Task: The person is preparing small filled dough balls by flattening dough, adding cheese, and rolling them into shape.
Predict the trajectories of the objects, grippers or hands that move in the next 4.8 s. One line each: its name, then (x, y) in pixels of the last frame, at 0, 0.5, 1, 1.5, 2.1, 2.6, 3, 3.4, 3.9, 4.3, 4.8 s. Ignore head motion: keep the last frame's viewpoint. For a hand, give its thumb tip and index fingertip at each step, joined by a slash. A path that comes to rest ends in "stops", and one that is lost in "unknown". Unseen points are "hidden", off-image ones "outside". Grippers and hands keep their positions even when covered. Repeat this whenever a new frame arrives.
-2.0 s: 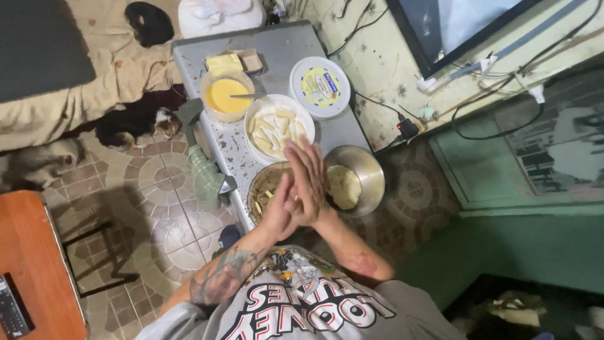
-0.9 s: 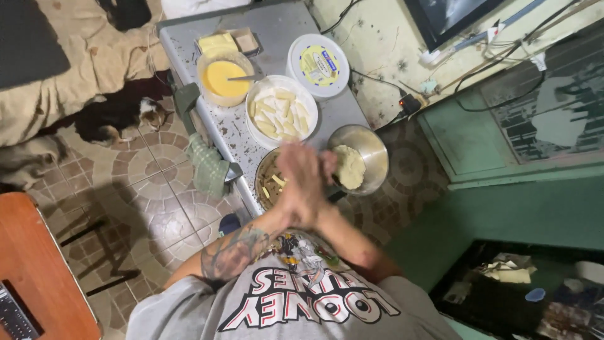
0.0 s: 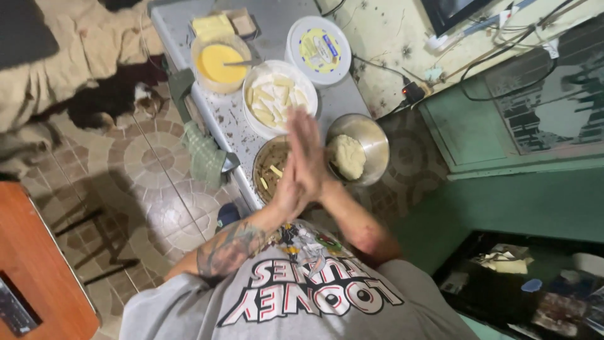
left hand: (280, 193)/(294, 119) (262, 159)/(288, 134) (293, 161)/(300, 136) (285, 146)/(316, 142) (259, 138)/(296, 148) (266, 148)/(309, 143) (268, 142)/(306, 145) (256, 150)/(287, 131) (253, 152)/(297, 140) (279, 158)/(317, 158) (277, 151)/(316, 156)
right hand: (291, 193)/(293, 124) (273, 205)/(276, 141) (290, 184)/(287, 119) (291, 187)/(284, 134) (285, 167)/(261, 143) (294, 146)/(281, 124) (286, 153)/(273, 143) (284, 177)/(282, 162) (285, 185)/(287, 181) (295, 155)/(289, 140) (286, 142)/(273, 133)

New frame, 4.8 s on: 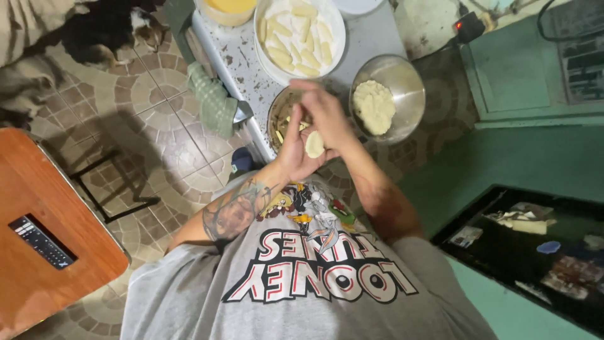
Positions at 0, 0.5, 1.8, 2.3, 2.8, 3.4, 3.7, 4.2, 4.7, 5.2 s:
small piece of dough: (314, 144) (313, 143) (310, 145) (306, 147) (292, 131) (303, 136) (308, 139) (309, 145) (301, 143) (308, 157)
left hand: (296, 104)/(342, 110) (292, 107)/(338, 116) (294, 97)/(333, 106) (282, 102)/(333, 105) (265, 92)/(323, 85) (288, 98)/(327, 104) (282, 94)/(330, 107) (283, 102)/(330, 117) (280, 103)/(319, 112) (285, 106)/(331, 113)
right hand: (307, 93)/(291, 81) (311, 106)/(302, 93) (302, 98)/(286, 90) (308, 145)/(305, 138) (300, 155)/(298, 145) (299, 114)/(292, 104) (309, 94)/(287, 89) (306, 113)/(289, 96) (301, 129)/(285, 86) (288, 111)/(281, 97)

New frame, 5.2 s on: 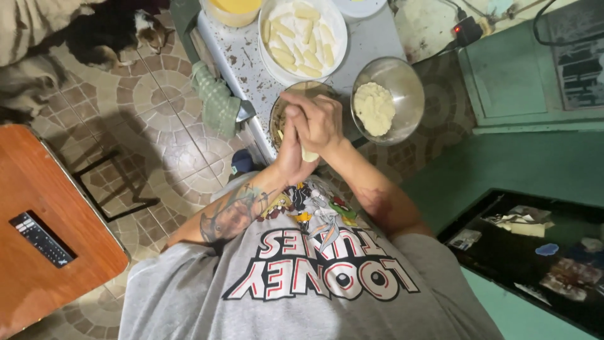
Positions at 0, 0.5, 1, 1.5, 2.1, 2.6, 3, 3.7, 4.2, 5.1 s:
small piece of dough: (309, 154) (304, 140) (301, 145) (289, 145) (292, 158) (316, 156) (344, 156) (343, 158) (337, 147) (350, 151)
left hand: (286, 104)/(330, 111) (276, 101)/(329, 98) (269, 107)/(317, 101) (254, 112)/(309, 101) (254, 119)/(315, 109) (274, 118)/(340, 108) (316, 119)/(368, 113) (312, 118)/(363, 114) (304, 117)/(355, 100) (312, 114)/(359, 115)
right hand: (289, 108)/(282, 96) (312, 124)/(305, 106) (309, 143)/(307, 136) (306, 144)/(298, 136) (291, 144)/(330, 89) (327, 145)/(368, 95) (324, 150)/(357, 89) (341, 156)/(337, 144) (343, 162)/(340, 148) (335, 127)/(318, 109)

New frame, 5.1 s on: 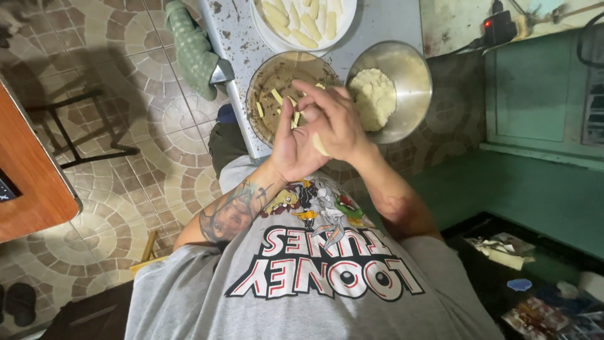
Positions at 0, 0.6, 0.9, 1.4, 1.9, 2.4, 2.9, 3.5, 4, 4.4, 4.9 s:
small piece of dough: (320, 144) (340, 133) (333, 131) (323, 132) (318, 124) (315, 126) (314, 122) (315, 126) (315, 132) (312, 136) (308, 134)
left hand: (281, 90)/(337, 103) (328, 135)/(334, 115) (328, 133)/(327, 123) (319, 133)/(319, 120) (317, 121)/(317, 112) (323, 119)/(321, 113) (316, 119)/(316, 106) (316, 123)/(315, 111) (317, 126)/(315, 119) (315, 128)/(314, 118) (309, 133)/(310, 123)
right hand: (308, 111)/(293, 86) (358, 80)/(336, 64) (351, 85)/(325, 83) (319, 123)/(320, 117) (319, 125)/(320, 119) (320, 129)/(318, 116) (318, 131)/(321, 120) (316, 123)/(318, 121) (315, 133)/(315, 128) (311, 137)/(314, 134) (312, 137)/(314, 126)

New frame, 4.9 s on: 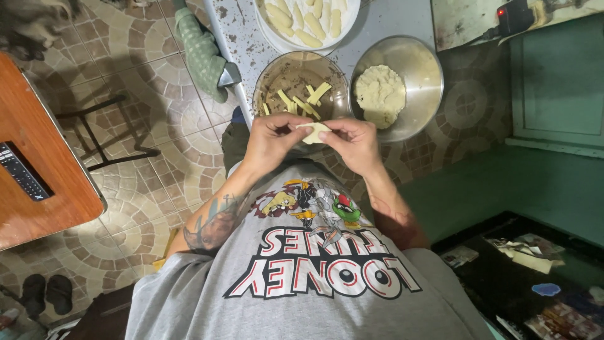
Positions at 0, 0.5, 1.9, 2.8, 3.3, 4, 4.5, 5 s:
small piece of dough: (314, 132) (313, 136) (271, 148) (284, 142) (291, 143) (301, 134) (323, 122) (336, 122)
cheese strip: (307, 108) (307, 108) (304, 102) (288, 134) (294, 131) (305, 125) hidden hidden
left hand: (315, 131)/(315, 121) (306, 134)/(309, 122) (244, 137)/(265, 119) (241, 124)/(287, 106) (241, 119)/(298, 105) (244, 114)/(301, 86) (315, 131)/(326, 92) (335, 129)/(337, 107)
right hand: (319, 135)/(321, 124) (323, 133)/(321, 123) (302, 109)/(304, 98) (287, 138)/(285, 130) (303, 175)/(289, 138) (324, 138)/(322, 97) (320, 128)/(322, 111) (345, 123)/(347, 108)

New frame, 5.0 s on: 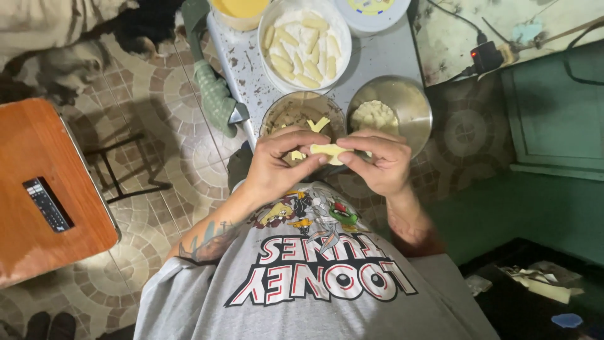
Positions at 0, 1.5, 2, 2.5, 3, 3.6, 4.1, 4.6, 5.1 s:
small piece of dough: (329, 153) (365, 128) (364, 122) (361, 122) (370, 129) hidden hidden hidden hidden
left hand: (328, 159)/(329, 141) (372, 136)/(379, 112) (366, 132)/(374, 110) (360, 143)/(367, 105) (366, 142)/(378, 112) (278, 87)/(338, 88) (284, 85)/(358, 69) (296, 83)/(365, 68) (307, 89)/(374, 74)
right hand: (338, 154)/(340, 141) (371, 136)/(376, 114) (369, 137)/(378, 110) (364, 125)/(369, 110) (361, 131)/(372, 111) (296, 175)/(288, 105) (296, 194)/(293, 110) (300, 217)/(285, 139) (290, 231)/(281, 142)

